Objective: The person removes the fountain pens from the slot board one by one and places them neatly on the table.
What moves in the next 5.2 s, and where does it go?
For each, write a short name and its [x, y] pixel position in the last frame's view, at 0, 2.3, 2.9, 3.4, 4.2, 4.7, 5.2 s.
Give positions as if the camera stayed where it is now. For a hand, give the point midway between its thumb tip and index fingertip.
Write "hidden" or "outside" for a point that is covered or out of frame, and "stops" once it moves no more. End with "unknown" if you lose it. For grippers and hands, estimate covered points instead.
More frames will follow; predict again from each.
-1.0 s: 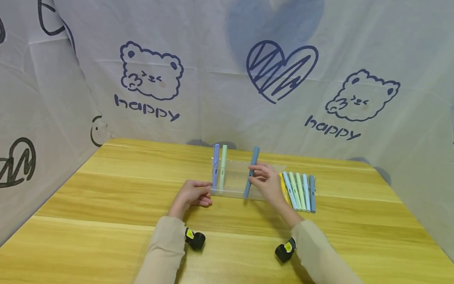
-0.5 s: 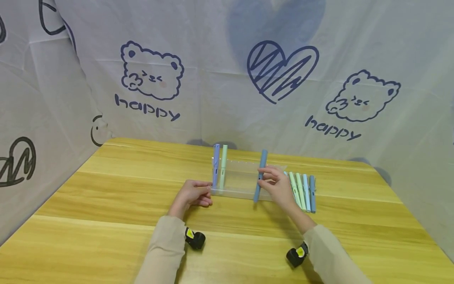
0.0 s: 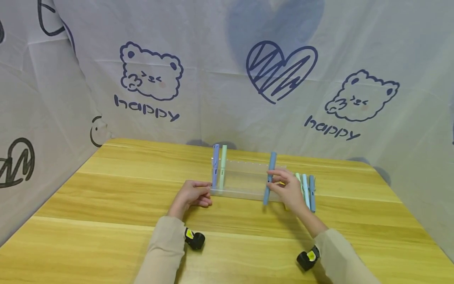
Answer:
dark blue fountain pen: [270, 178] [319, 188] [318, 193] [317, 194] stops
right hand: [264, 176] [312, 182] [312, 187] [312, 189] [310, 181] [297, 176] [285, 174]

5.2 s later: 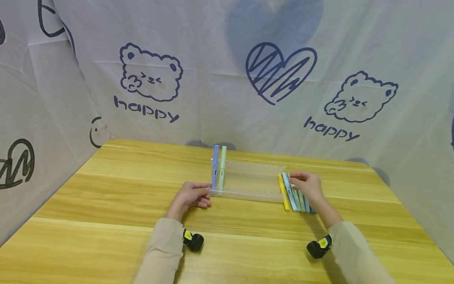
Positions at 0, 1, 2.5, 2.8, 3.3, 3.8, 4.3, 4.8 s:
right hand: [285, 175] [262, 173] [229, 172] [226, 173] [222, 170] [223, 165] stops

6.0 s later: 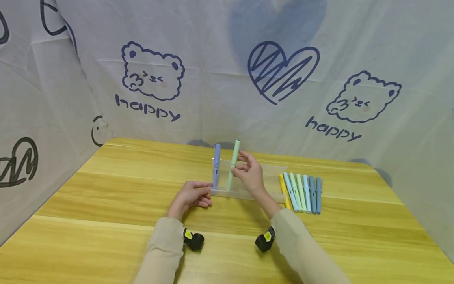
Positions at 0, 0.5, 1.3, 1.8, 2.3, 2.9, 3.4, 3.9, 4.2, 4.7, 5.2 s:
pale green fountain pen: [233, 165] [241, 169] [255, 175] [264, 179] [274, 182] [295, 185] [311, 185] [323, 185] [325, 187] [326, 192] [326, 195]
right hand: [233, 159] [241, 161] [252, 167] [260, 170] [272, 173] [290, 176] [304, 173] [317, 176] [319, 178] [320, 184] [319, 188]

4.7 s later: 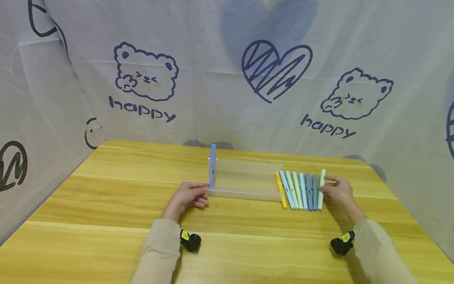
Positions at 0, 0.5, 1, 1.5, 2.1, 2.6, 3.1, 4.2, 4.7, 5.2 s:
right hand: [316, 181] [315, 186] [314, 186] [315, 180] [302, 176] [285, 174] [268, 173] [231, 172] [217, 170] [212, 169]

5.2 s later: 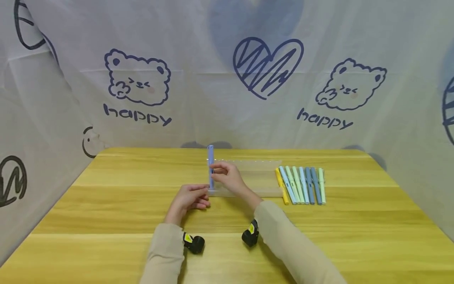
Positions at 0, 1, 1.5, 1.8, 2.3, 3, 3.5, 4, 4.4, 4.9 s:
lavender fountain pen: [211, 167] [216, 167] [217, 166] [220, 164] [230, 166] [248, 168] [258, 170] [271, 172] [282, 175] [300, 176]
right hand: [210, 169] [211, 168] [212, 166] [215, 163] [225, 161] [243, 162] [253, 163] [265, 164] [277, 165] [295, 165]

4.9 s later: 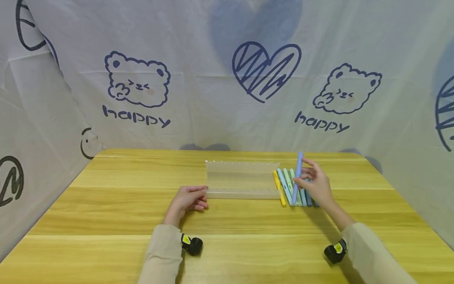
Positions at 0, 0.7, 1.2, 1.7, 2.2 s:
lavender fountain pen: [297, 178] [317, 178] [327, 183] [325, 189] [326, 190]
right hand: [292, 168] [309, 167] [319, 174] [318, 181] [317, 182]

